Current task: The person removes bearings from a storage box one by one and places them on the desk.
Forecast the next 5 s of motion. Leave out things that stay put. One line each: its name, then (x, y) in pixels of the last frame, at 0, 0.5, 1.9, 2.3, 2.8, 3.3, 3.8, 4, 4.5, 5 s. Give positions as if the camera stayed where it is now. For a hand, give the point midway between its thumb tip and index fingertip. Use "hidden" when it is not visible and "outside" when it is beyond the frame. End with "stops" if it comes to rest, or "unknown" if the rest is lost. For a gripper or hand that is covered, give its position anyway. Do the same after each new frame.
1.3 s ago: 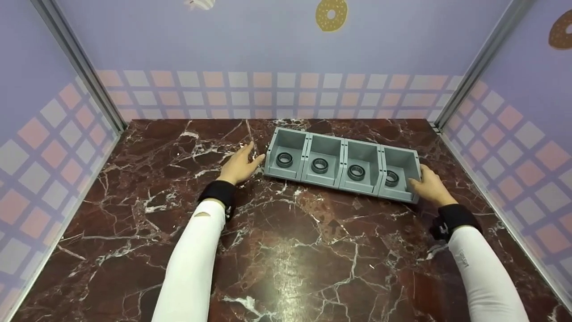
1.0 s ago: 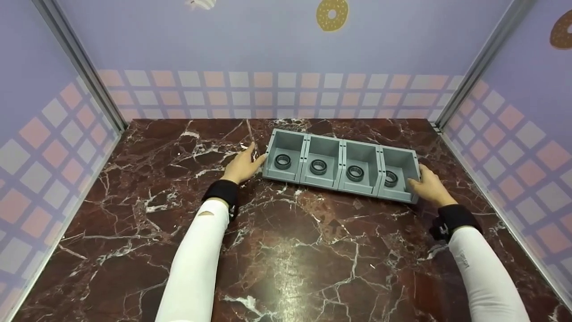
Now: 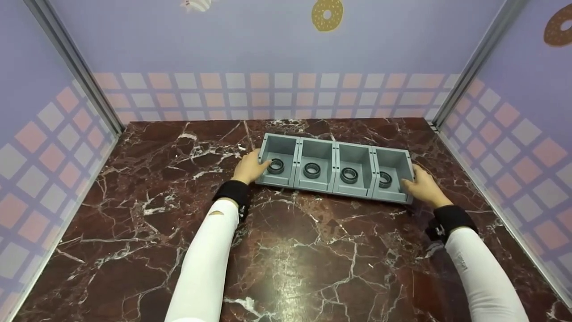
gray four-compartment storage box: (333, 168) (329, 169) (302, 170) (295, 171) (287, 171) stops
black ring bearing: (384, 180) (380, 180) (353, 177) (347, 176) (339, 177) stops
black ring bearing: (349, 175) (344, 176) (318, 176) (312, 177) (305, 177) stops
left hand: (263, 152) (256, 153) (228, 161) (219, 164) (210, 167) stops
right hand: (400, 169) (396, 169) (369, 164) (362, 164) (355, 163) (352, 163) (353, 163) (353, 163) (352, 163) (353, 154)

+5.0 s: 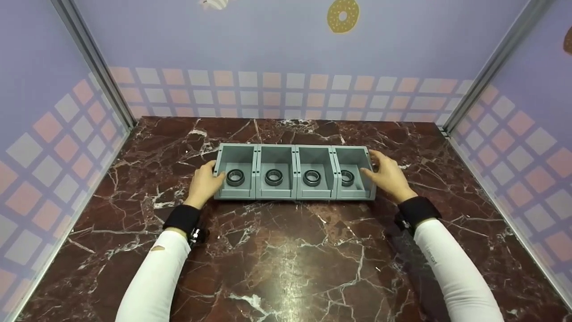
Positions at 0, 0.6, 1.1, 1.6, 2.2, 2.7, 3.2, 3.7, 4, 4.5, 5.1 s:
right hand: (363, 156) (348, 161) (340, 168) (340, 171) (340, 173) (342, 174) (342, 175) (341, 176) (341, 176) (340, 173) (342, 167)

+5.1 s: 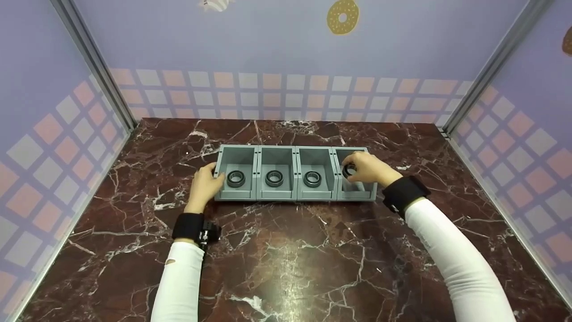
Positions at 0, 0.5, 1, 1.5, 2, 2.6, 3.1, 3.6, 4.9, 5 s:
black ring bearing: (349, 170) (355, 172) (358, 177) (361, 184) (364, 193) (366, 205) (366, 216) (364, 226) (367, 241) (366, 242)
right hand: (342, 168) (346, 171) (347, 176) (352, 184) (354, 192) (356, 204) (356, 216) (356, 226) (358, 239) (358, 240)

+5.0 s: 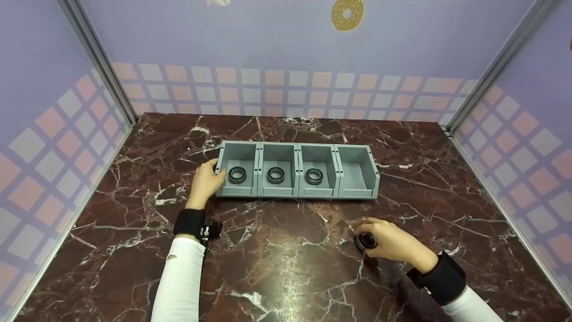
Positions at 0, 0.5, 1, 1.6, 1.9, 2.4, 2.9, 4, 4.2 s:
right hand: (358, 238) (358, 240) (358, 241) (358, 241) (358, 242) (357, 242) (356, 239) (345, 210) (342, 204)

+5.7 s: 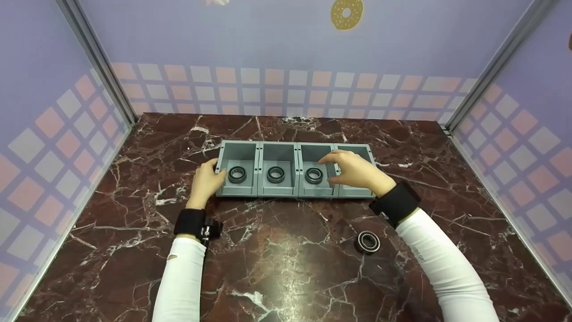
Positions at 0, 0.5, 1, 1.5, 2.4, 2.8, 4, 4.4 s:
right hand: (320, 169) (312, 165) (309, 164) (305, 164) (305, 169) (307, 173) stops

